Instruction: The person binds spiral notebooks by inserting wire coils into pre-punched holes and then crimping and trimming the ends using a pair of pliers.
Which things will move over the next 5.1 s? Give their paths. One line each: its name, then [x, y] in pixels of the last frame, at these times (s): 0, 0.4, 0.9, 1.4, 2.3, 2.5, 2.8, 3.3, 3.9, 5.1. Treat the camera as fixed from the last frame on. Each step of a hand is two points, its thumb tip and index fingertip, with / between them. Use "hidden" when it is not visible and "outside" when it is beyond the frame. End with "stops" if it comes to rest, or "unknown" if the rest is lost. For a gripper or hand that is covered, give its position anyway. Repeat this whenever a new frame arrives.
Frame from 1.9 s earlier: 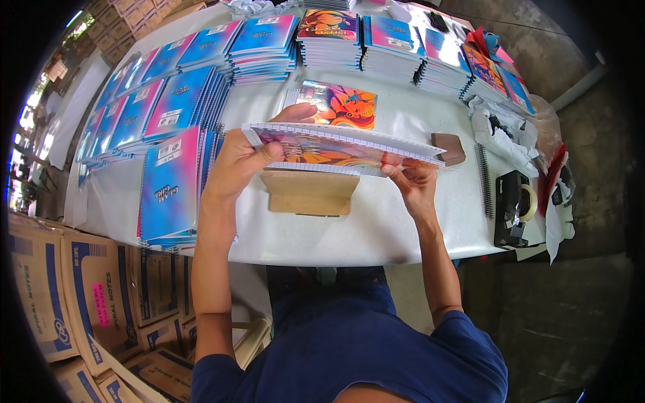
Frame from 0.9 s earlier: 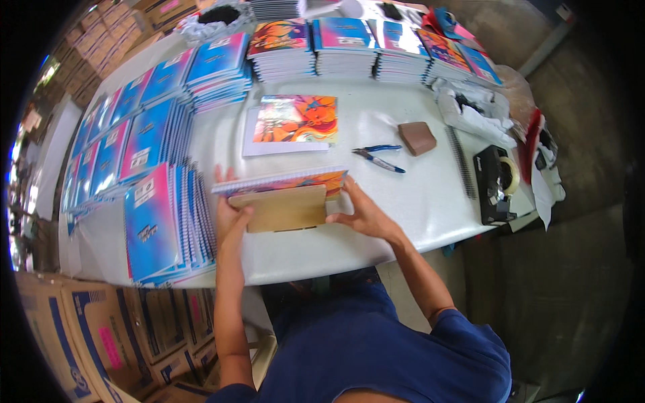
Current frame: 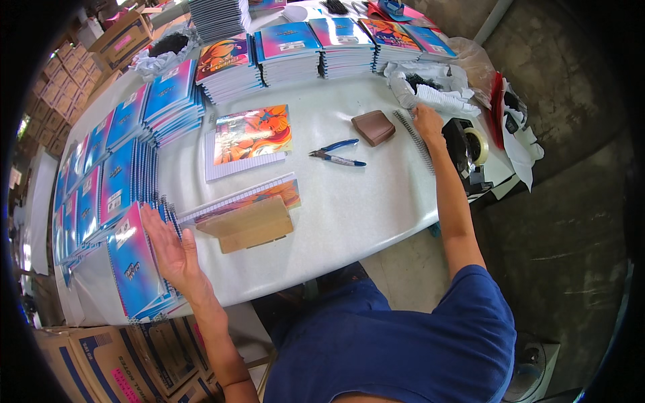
spiral notebook with orange and blue-pink covers: [242, 201] [242, 201] [241, 205] [238, 204] [216, 214] [211, 213] [206, 218] [257, 196] [249, 198] [240, 196]
brown rubber pad: [373, 127] [373, 127] [373, 127] [373, 127] [344, 117] [287, 172] [282, 170] [273, 164] [251, 178] [215, 180]
black wire coil: [414, 139] [404, 138] [319, 165] [353, 166] [334, 170] [327, 183] [313, 178] [312, 181] [295, 174] [248, 187]
left hand: [187, 227]/[142, 209] [273, 187]/[246, 143] [289, 186]/[278, 155] [290, 186]/[279, 154] [302, 198]/[290, 145] [292, 194]/[262, 135] [290, 191]/[247, 131] [273, 197]/[233, 137] [253, 202]/[216, 145] [215, 208]/[158, 184]
right hand: [414, 113]/[416, 113] [383, 100]/[380, 93] [310, 172]/[302, 165] [311, 174]/[308, 166] [356, 127]/[350, 115] [310, 165]/[298, 163] [307, 164]/[291, 163] [296, 163]/[279, 166] [276, 160]/[266, 166] [228, 177]/[228, 176]

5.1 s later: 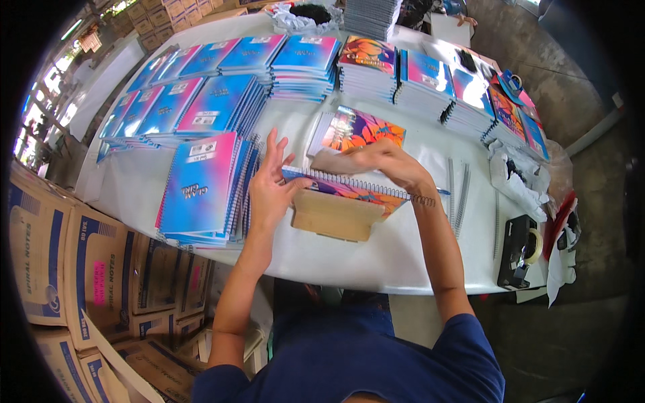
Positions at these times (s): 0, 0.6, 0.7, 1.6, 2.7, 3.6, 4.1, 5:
spiral notebook with orange and blue-pink covers: [345, 187] [345, 191] [350, 183] [335, 173] [198, 179] stops
spiral notebook with orange and blue-pink covers: [361, 133] [361, 133] [361, 133] [361, 133] [361, 133] [328, 145] [376, 177] [347, 193]
blue-handled pliers: [429, 201] [429, 201] [429, 201] [381, 234] [413, 213] stops
brown rubber pad: [335, 161] [369, 142] [399, 134] [426, 161] stops
black wire coil: [363, 185] [352, 184] [358, 175] [374, 191] [231, 182] stops
left hand: [315, 184]/[273, 131] [302, 174]/[301, 149] [311, 160]/[321, 148] [358, 218]/[369, 182] [225, 231]/[215, 186] [309, 159]/[281, 119] [338, 172]/[351, 146] [295, 185]/[259, 140]
right hand: [351, 167]/[342, 164] [381, 145]/[374, 142] [407, 146]/[406, 139] [381, 245]/[387, 224] [402, 186]/[403, 171] [359, 143]/[358, 125] [401, 203]/[402, 191] [447, 172]/[447, 169]

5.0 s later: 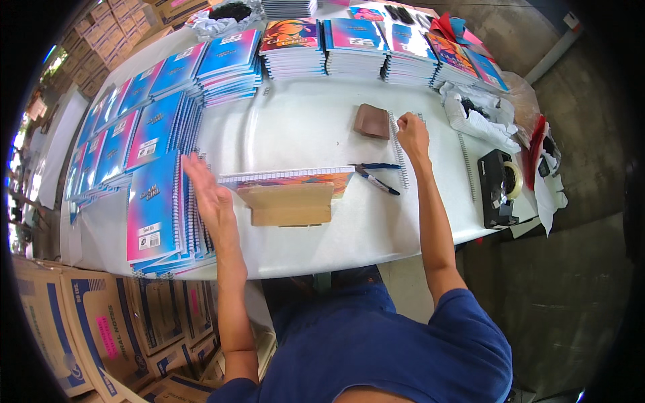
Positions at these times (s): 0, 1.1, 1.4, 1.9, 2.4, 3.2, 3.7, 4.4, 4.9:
spiral notebook with orange and blue-pink covers: [287, 178] [253, 183] [252, 183] [260, 186] [246, 184] [301, 178] [297, 178] [289, 179] [287, 177]
brown rubber pad: [372, 121] [372, 121] [372, 121] [372, 121] [334, 158] [323, 146] [319, 148] [287, 149] [262, 162]
black wire coil: [399, 151] [388, 166] [388, 168] [389, 183] [377, 169] [357, 169] [341, 168] [317, 168] [288, 174]
left hand: [229, 189]/[190, 156] [339, 178]/[340, 144] [340, 180]/[341, 146] [354, 199]/[348, 160] [336, 185]/[322, 120] [306, 181]/[289, 121] [296, 182]/[274, 122] [267, 182]/[223, 127] [242, 178]/[213, 149]
right hand: [397, 125]/[397, 122] [372, 169]/[360, 164] [365, 171]/[357, 165] [365, 153]/[362, 148] [362, 156]/[347, 157] [347, 149]/[329, 154] [340, 134]/[321, 151] [297, 152]/[293, 156] [287, 142]/[281, 151]

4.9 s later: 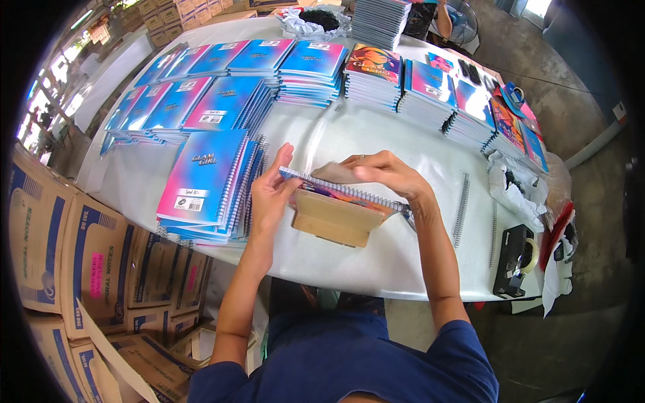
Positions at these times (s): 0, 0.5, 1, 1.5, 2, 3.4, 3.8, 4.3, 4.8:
spiral notebook with orange and blue-pink covers: [343, 193] [347, 194] [317, 154] [324, 175] [322, 182] [208, 181] [212, 183] [251, 187] [252, 185]
stack of blue-pink spiral notebooks: [211, 185] [211, 185] [211, 185] [211, 185] [211, 185] [214, 190] [217, 191] [252, 196] [255, 195]
blue-handled pliers: [409, 218] [409, 218] [409, 218] [372, 242] [340, 234] [348, 187] stops
brown rubber pad: [337, 172] [320, 169] [408, 206] stops
black wire coil: [351, 191] [351, 187] [334, 125] [360, 189] [345, 181] [168, 191] [175, 183] [207, 186] [209, 184]
left hand: [304, 179]/[286, 143] [305, 180]/[294, 148] [274, 131]/[276, 99] [339, 215]/[351, 181] [316, 195]/[325, 157] [174, 141]/[200, 152] [169, 163]/[196, 173] [203, 173]/[229, 172] [213, 226]/[219, 216]
right hand: [362, 163]/[349, 169] [335, 171]/[331, 168] [408, 209]/[419, 191] [367, 251]/[373, 227] [341, 238]/[330, 236] [267, 137]/[264, 138] [274, 148]/[255, 153] [304, 163]/[277, 169] [309, 249]/[298, 240]

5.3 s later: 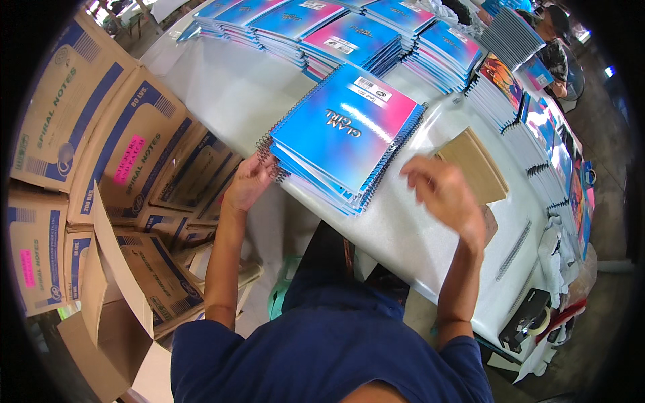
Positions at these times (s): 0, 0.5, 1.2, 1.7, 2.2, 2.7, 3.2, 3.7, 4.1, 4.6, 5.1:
spiral notebook with orange and blue-pink covers: [345, 125] [359, 123] [354, 133] [345, 141] [344, 139] [343, 139] [355, 145] [338, 134] [353, 154] [369, 160] [369, 160]
stack of blue-pink spiral notebooks: [345, 138] [347, 145] [351, 139] [344, 146] [346, 144] [345, 144] [358, 150] [345, 143] [355, 165] [371, 173] [371, 173]
black wire coil: [302, 101] [305, 102] [309, 104] [299, 113] [296, 114] [295, 112] [307, 114] [291, 103] [323, 109] [344, 111] [344, 111]
left hand: [268, 168]/[276, 140] [295, 159]/[295, 150] [304, 87]/[325, 108] [298, 106]/[309, 115] [306, 80]/[324, 109] [319, 79]/[325, 104] [327, 78]/[333, 103] [320, 78]/[326, 101] [340, 81]/[338, 96] [283, 39]/[277, 21] [304, 125]/[283, 67]
right hand: [415, 178]/[403, 175] [257, 124]/[282, 121] [439, 148]/[420, 136] [427, 146]/[410, 138] [442, 136]/[426, 126] [443, 140]/[426, 128] [441, 164]/[457, 138] [404, 157]/[411, 151] [381, 199]/[413, 200] [461, 155]/[454, 140] [440, 180]/[459, 157]

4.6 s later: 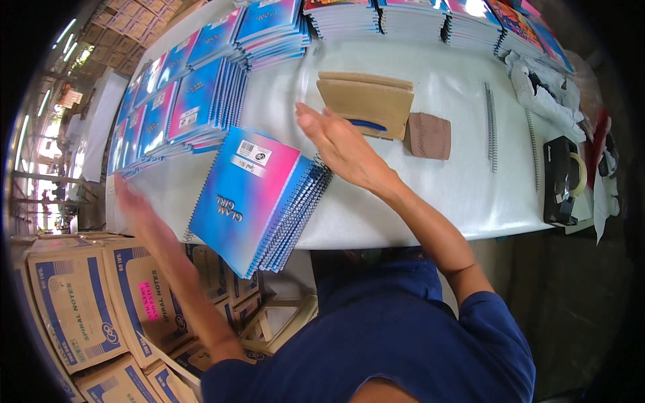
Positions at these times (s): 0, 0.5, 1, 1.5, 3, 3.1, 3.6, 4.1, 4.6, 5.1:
spiral notebook with orange and blue-pink covers: [245, 199] [245, 199] [230, 211] [226, 209] [232, 214] stops
stack of blue-pink spiral notebooks: [258, 204] [258, 204] [251, 213] [252, 209] [253, 216] stops
blue-handled pliers: [368, 125] [368, 125] [368, 125] [342, 128] [317, 209] [317, 203] [310, 196] [313, 200] [318, 213] [324, 210]
left hand: [132, 191]/[125, 175] [160, 253]/[135, 223] [301, 186]/[297, 154] [336, 128]/[313, 162] [303, 159]/[336, 128] [301, 159]/[335, 127] [305, 160]/[338, 129] [306, 164]/[342, 130] [303, 164]/[336, 129] [311, 162]/[345, 131]
right hand: [298, 124]/[302, 106] [305, 161]/[307, 121] [311, 234]/[301, 228] [353, 148]/[352, 135] [326, 174]/[303, 221] [326, 167]/[299, 215] [322, 166]/[308, 213] [323, 173]/[305, 221] [325, 179]/[300, 224] [332, 176]/[307, 218]

